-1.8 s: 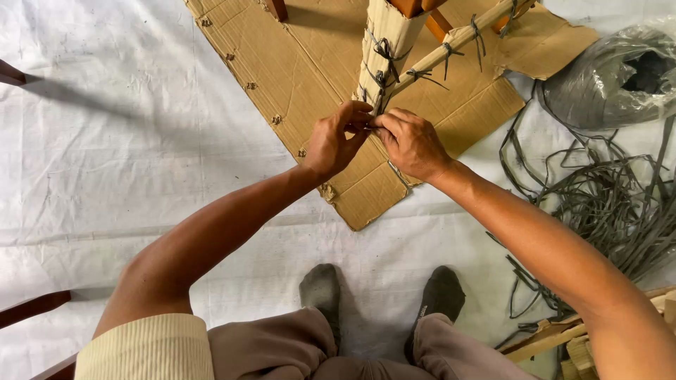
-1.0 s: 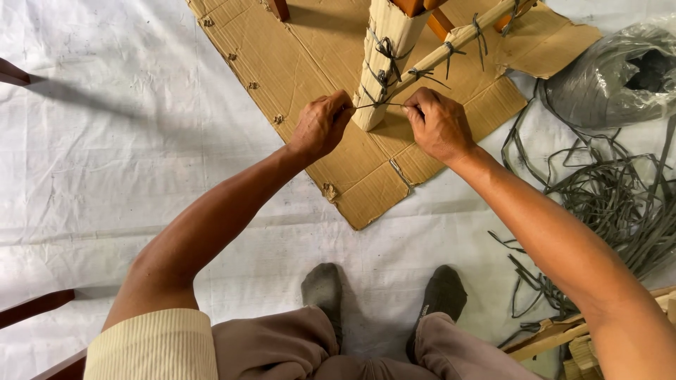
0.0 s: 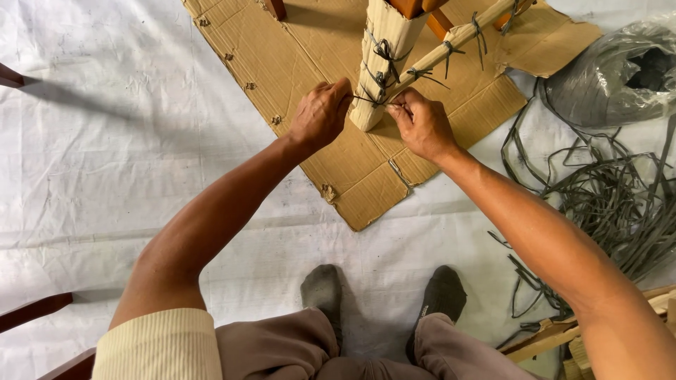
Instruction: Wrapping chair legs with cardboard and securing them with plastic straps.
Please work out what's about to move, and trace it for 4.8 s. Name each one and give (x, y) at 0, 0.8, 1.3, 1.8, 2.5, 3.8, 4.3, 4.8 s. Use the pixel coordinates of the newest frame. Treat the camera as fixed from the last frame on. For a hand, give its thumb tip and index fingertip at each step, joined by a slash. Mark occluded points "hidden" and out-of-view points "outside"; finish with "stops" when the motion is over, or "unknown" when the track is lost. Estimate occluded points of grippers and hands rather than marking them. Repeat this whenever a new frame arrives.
left hand: (351, 93)/(343, 98) (371, 131)/(367, 129) (373, 104)/(366, 110) (372, 98)/(369, 102) (370, 102)/(373, 107) (370, 92)/(367, 91) (372, 93)/(370, 90) (357, 102)/(355, 94)
right hand: (389, 107)/(393, 101) (382, 116)/(372, 105) (381, 112)/(378, 105) (380, 110)/(376, 108) (380, 108)/(377, 106) (376, 118)/(380, 116) (367, 121)/(375, 120) (367, 132)/(371, 129)

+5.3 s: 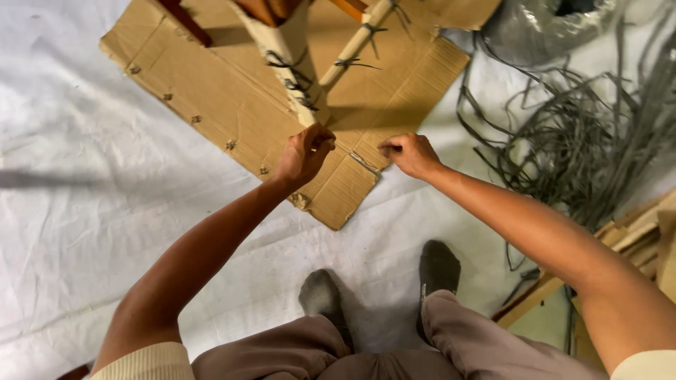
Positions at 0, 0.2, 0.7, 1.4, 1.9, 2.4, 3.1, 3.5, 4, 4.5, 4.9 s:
dark gray plastic strap: hidden hidden (518, 173) (467, 159) (442, 159) (419, 156) (377, 124) (355, 130) (343, 125) (335, 124) (327, 105)
left hand: (331, 141)/(330, 138) (356, 149)/(355, 146) (415, 168)/(414, 164) (420, 163)/(417, 161) (420, 175)/(414, 178) (390, 191)/(387, 189) (286, 129)/(277, 115) (287, 109)/(290, 83) (291, 114)/(297, 118) (297, 109)/(295, 117) (284, 107)/(279, 110)
right hand: (382, 150)/(381, 146) (434, 164)/(434, 162) (514, 175)/(519, 173) (471, 178)/(466, 164) (414, 207)/(405, 194) (434, 139)/(420, 138) (370, 113)/(361, 103) (337, 116)/(328, 97) (332, 123)/(324, 108) (329, 123)/(322, 123) (348, 109)/(345, 113)

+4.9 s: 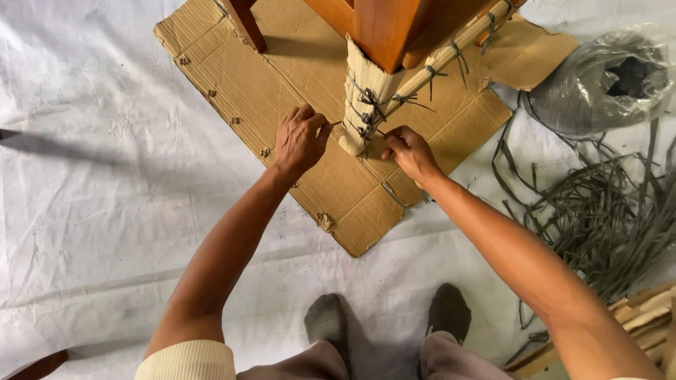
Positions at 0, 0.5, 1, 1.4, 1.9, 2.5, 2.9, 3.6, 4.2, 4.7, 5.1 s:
dark gray plastic strap: (372, 130) (365, 156) (385, 164) (385, 161) (382, 169) (377, 179) (379, 174) (380, 174) (376, 166) (373, 167) (371, 164)
left hand: (330, 124)/(324, 127) (349, 161)/(352, 165) (354, 174)/(350, 172) (366, 171)/(359, 173) (376, 176)/(374, 180) (380, 184)/(378, 185) (379, 186)/(379, 181) (385, 187)/(381, 187) (370, 155)/(373, 162) (368, 162)/(370, 171) (368, 172)/(369, 167)
right hand: (390, 137)/(385, 140) (381, 166)/(382, 171) (393, 191)/(395, 197) (384, 198)/(390, 204) (376, 202)/(379, 205) (391, 183)/(393, 183) (380, 171)/(381, 173) (392, 173)/(384, 166) (387, 172)/(387, 169) (379, 169)/(383, 163) (379, 174)/(379, 170)

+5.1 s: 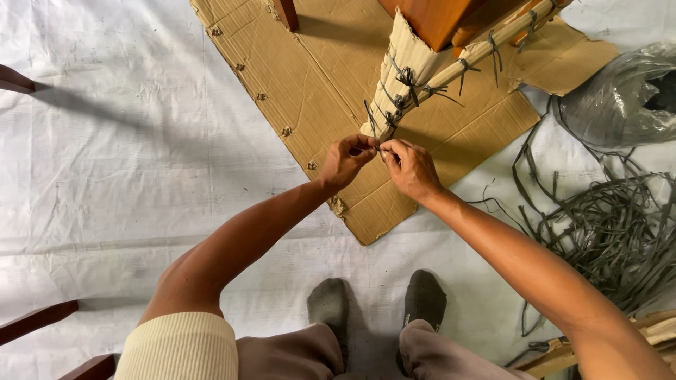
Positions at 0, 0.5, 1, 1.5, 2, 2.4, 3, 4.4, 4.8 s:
left hand: (374, 151)/(375, 146) (376, 158)/(365, 159) (363, 139)/(354, 142) (360, 134)/(351, 136) (358, 129)/(358, 131) (357, 121)/(375, 126) (367, 147)/(370, 148) (381, 132)/(378, 142) (381, 132)/(381, 142)
right hand: (384, 152)/(385, 148) (388, 155)/(391, 146) (401, 142)/(409, 140) (410, 143)/(417, 140) (409, 146)/(399, 137) (414, 140)/(405, 138) (395, 151)/(384, 140) (391, 143)/(385, 145) (389, 144)/(387, 141)

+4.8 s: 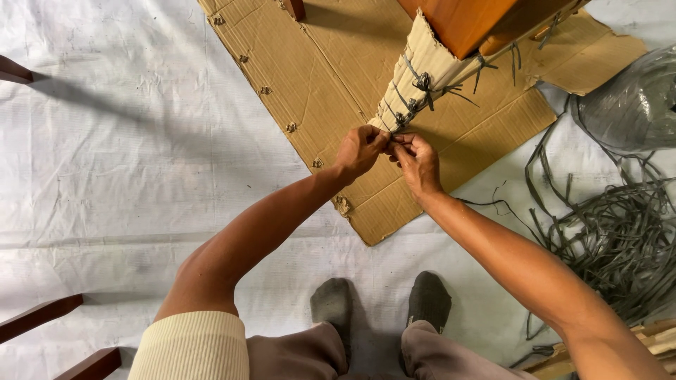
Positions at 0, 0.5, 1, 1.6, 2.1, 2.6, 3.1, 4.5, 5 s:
left hand: (387, 131)/(386, 141) (381, 148)/(385, 142) (382, 142)/(381, 138) (377, 128)/(377, 124) (381, 123)/(380, 119) (381, 127)/(377, 121) (383, 164)/(388, 143) (465, 205)/(467, 203) (467, 202)/(470, 200)
right hand: (395, 143)/(392, 141) (390, 148)/(386, 143) (389, 147)/(383, 148) (388, 148)/(390, 147) (382, 147)/(387, 145) (383, 150)/(387, 148) (390, 159)/(390, 152) (560, 233)/(561, 223) (566, 222)/(561, 214)

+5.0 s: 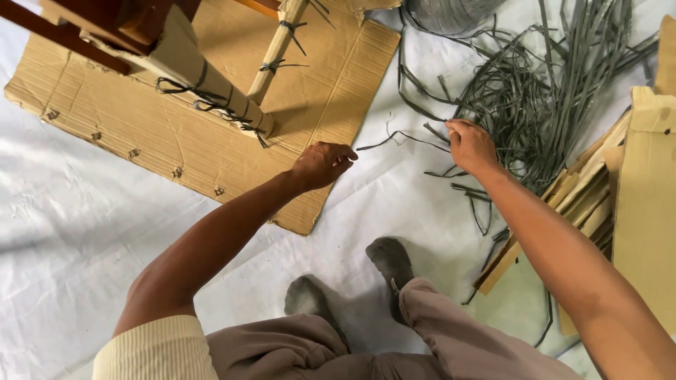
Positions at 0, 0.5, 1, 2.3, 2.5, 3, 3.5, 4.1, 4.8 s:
dark gray plastic strap: (448, 122) (438, 117) (342, 119) (333, 145) (329, 138) (331, 107) (306, 98) (310, 79) (332, 71)
left hand: (350, 163)/(354, 158) (339, 160)/(342, 153) (351, 129)/(355, 132) (210, 152)/(211, 156) (213, 158)/(213, 161) (221, 159)/(224, 161) (213, 154)/(214, 155) (208, 142)/(207, 144) (217, 142)/(216, 143)
right hand: (451, 131)/(446, 126) (436, 122)/(435, 118) (351, 109)/(339, 113) (334, 143)/(342, 151) (331, 139)/(338, 145) (329, 107)/(328, 109) (302, 95)/(298, 93) (295, 54)/(294, 53) (323, 57)/(323, 55)

